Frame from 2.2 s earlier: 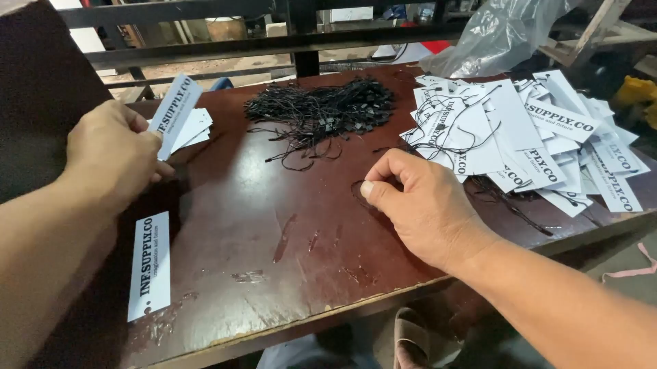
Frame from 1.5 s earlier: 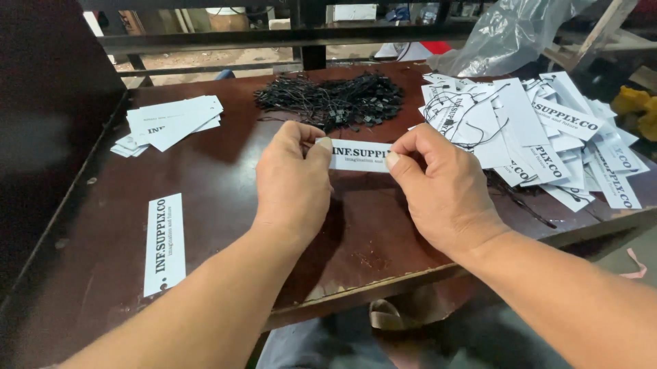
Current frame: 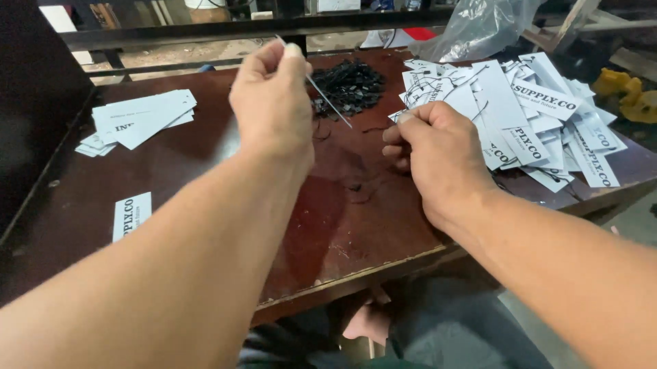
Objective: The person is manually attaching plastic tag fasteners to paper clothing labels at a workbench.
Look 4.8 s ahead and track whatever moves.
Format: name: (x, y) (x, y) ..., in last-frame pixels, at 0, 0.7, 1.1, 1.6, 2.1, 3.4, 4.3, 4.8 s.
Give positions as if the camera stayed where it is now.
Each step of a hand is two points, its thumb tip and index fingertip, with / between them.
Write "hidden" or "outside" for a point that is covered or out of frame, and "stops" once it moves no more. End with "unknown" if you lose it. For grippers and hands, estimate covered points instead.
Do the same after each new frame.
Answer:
white paper clothing tag: (316, 86) (333, 135) (332, 149) (336, 157) (357, 166) (376, 134) (415, 89) (448, 86)
black string tag fastener: (397, 124) (363, 115) (349, 126) (352, 123) (347, 127) (337, 100) (412, 92) (447, 87)
left hand: (293, 49)/(289, 44) (331, 89)/(341, 94) (330, 110)/(345, 109) (339, 119)/(352, 115) (339, 126)/(347, 132) (273, 112)/(278, 117) (326, 135)/(315, 141) (288, 133)/(299, 124)
right hand: (404, 130)/(401, 128) (372, 113)/(368, 121) (358, 127)/(352, 131) (362, 124)/(357, 130) (356, 126)/(345, 138) (399, 111)/(393, 109) (428, 101)/(440, 67) (494, 78)/(514, 43)

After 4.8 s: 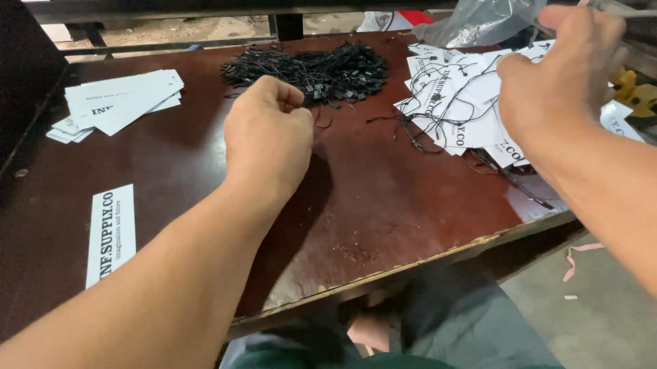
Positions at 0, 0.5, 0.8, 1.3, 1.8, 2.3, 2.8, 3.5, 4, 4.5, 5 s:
white paper clothing tag: (474, 71) (515, 70) stops
white paper clothing tag: (138, 103) (138, 103) (138, 103) (138, 103) (138, 103) (138, 103) (138, 103) (138, 103) (138, 103) (144, 93) (146, 86)
black string tag fastener: (468, 72) (506, 67) stops
black string tag fastener: hidden hidden hidden (344, 112) (380, 105) (370, 108) (358, 135) (336, 138) (341, 156) stops
left hand: (292, 118)/(304, 109) (319, 108)/(316, 106) (304, 123)/(295, 136) (332, 136)/(346, 111) (310, 120)/(318, 130) (286, 108)/(300, 100) (300, 115)/(311, 114) (339, 127)/(333, 114) (291, 92)/(298, 87) (134, 107)/(101, 87) (157, 106)/(130, 124)
right hand: (517, 64)/(542, 26) (358, 110)/(341, 94) (352, 114)/(359, 123) (350, 112)/(358, 120) (470, 87)/(457, 74) (451, 113)/(434, 107) (420, 128)/(405, 121) (342, 144)/(333, 141) (340, 140)/(344, 150) stops

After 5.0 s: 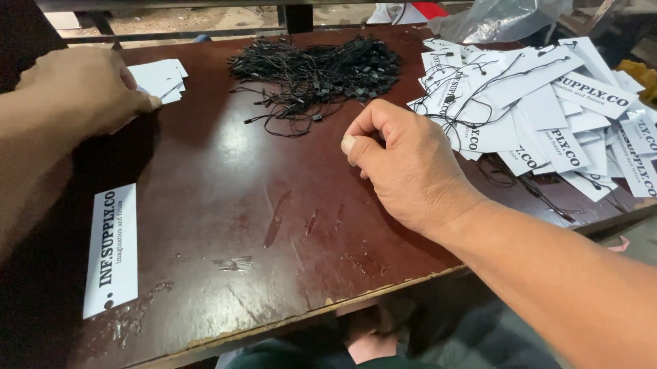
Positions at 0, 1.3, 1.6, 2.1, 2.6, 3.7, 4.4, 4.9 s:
white paper clothing tag: (147, 84) (357, 165) (352, 161) (349, 165) (383, 151) (394, 148) (419, 136) (488, 61)
black string tag fastener: (350, 161) (374, 120) (375, 118) (369, 120) (363, 121) (327, 108) (358, 133) (467, 59)
left hand: (159, 105)/(131, 123) (363, 133)/(389, 137) (376, 111)/(381, 113) (361, 127)/(375, 120) (360, 118)/(359, 135) (218, 74)/(225, 87) (290, 146)/(293, 145) (304, 150)/(292, 149)
right hand: (351, 142)/(354, 155) (382, 120)/(382, 132) (376, 119)/(381, 136) (381, 122)/(381, 139) (364, 134)/(362, 148) (400, 117)/(395, 133) (424, 105)/(425, 100) (504, 25)/(522, 41)

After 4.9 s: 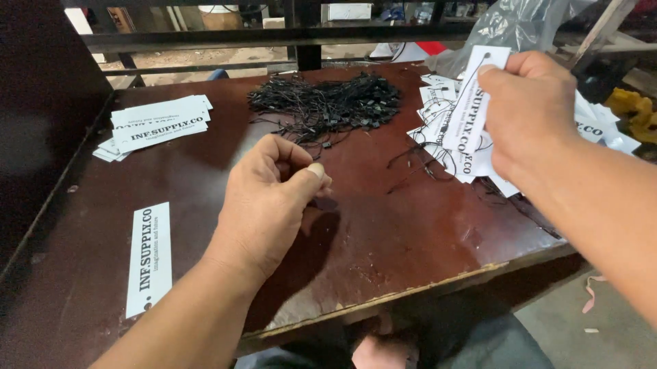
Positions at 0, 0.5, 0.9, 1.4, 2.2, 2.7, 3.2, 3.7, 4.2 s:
white paper clothing tag: (474, 99) (503, 115) stops
black string tag fastener: (457, 97) (472, 103) (472, 103) (472, 103) (472, 103) (472, 103) (472, 103) hidden hidden
black string tag fastener: hidden hidden hidden (338, 147) (350, 154) (381, 150) (374, 149) (381, 117) (377, 115)
left hand: (318, 174)/(308, 173) (311, 170)/(309, 170) (307, 175)/(306, 175) (311, 175)/(312, 173) (340, 179)/(341, 154) (362, 157)/(367, 156) (349, 152)/(356, 151) (320, 98)/(329, 102) (306, 94)/(306, 99)
right hand: (487, 69)/(501, 84) (522, 70)/(534, 44) (336, 148)/(324, 136) (348, 154)/(357, 158) (360, 150)/(373, 159) (408, 147)/(407, 143) (401, 151)/(397, 147) (443, 135)/(434, 131) (450, 135)/(446, 128)

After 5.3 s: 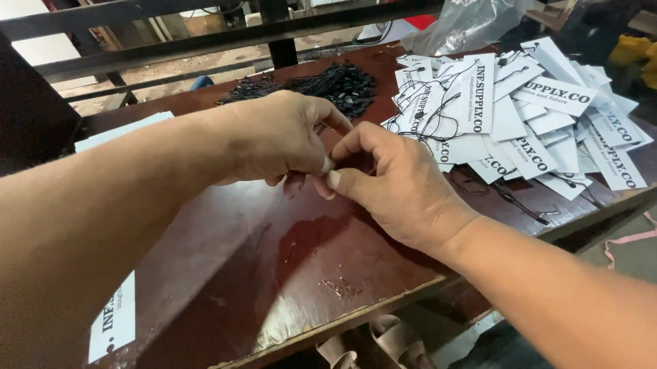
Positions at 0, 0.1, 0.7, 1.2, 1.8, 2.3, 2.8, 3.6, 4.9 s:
white paper clothing tag: hidden hidden (146, 143) (132, 165) (116, 136) (207, 118) (257, 128) (329, 184) (369, 155)
black string tag fastener: (333, 169) (332, 169) (335, 184) (334, 185) (335, 184) (335, 184) (336, 183) (357, 152) (323, 119)
left hand: (315, 178)/(349, 153) (319, 169)/(353, 135) (154, 154)/(129, 143) (149, 161)/(134, 158) (113, 120)/(116, 129) (188, 113)/(206, 94) (244, 134)/(242, 148) (319, 202)/(354, 153) (260, 130)/(279, 130)
right hand: (334, 177)/(336, 170) (327, 176)/(330, 173) (345, 160)/(351, 175) (343, 158)/(347, 172) (344, 160)/(349, 173) (343, 161)/(349, 173) (345, 158)/(348, 172) (356, 147)/(358, 163) (384, 127)/(399, 144)

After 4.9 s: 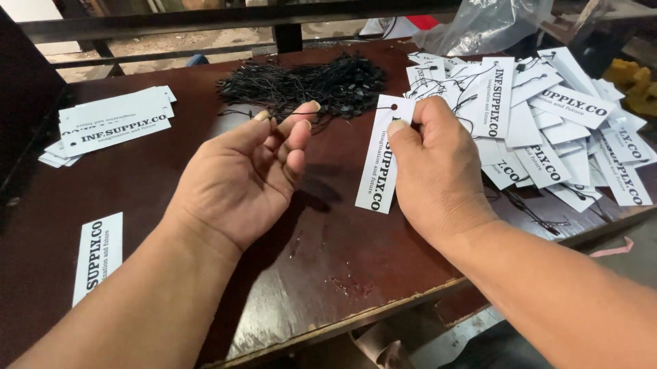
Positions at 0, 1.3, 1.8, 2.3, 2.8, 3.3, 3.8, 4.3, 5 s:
white paper clothing tag: (384, 154) (506, 103) stops
black string tag fastener: (334, 112) (470, 106) hidden hidden hidden hidden hidden hidden hidden
black string tag fastener: hidden hidden hidden (352, 122) (356, 131) (373, 120) (364, 126) (374, 120) (367, 110)
left hand: (273, 117)/(293, 119) (310, 181)/(308, 184) (299, 163)/(294, 169) (306, 167)/(299, 167) (347, 139)/(364, 135) (346, 137)/(350, 143) (337, 126)/(346, 117) (356, 132)/(380, 97) (316, 120)/(328, 122)
right hand: (403, 125)/(417, 145) (534, 58)/(555, 36) (356, 121)/(355, 119) (360, 119)/(368, 128) (369, 135)/(362, 134) (413, 108)/(406, 102) (398, 111)/(403, 135) (383, 144)/(368, 90) (426, 114)/(420, 115)

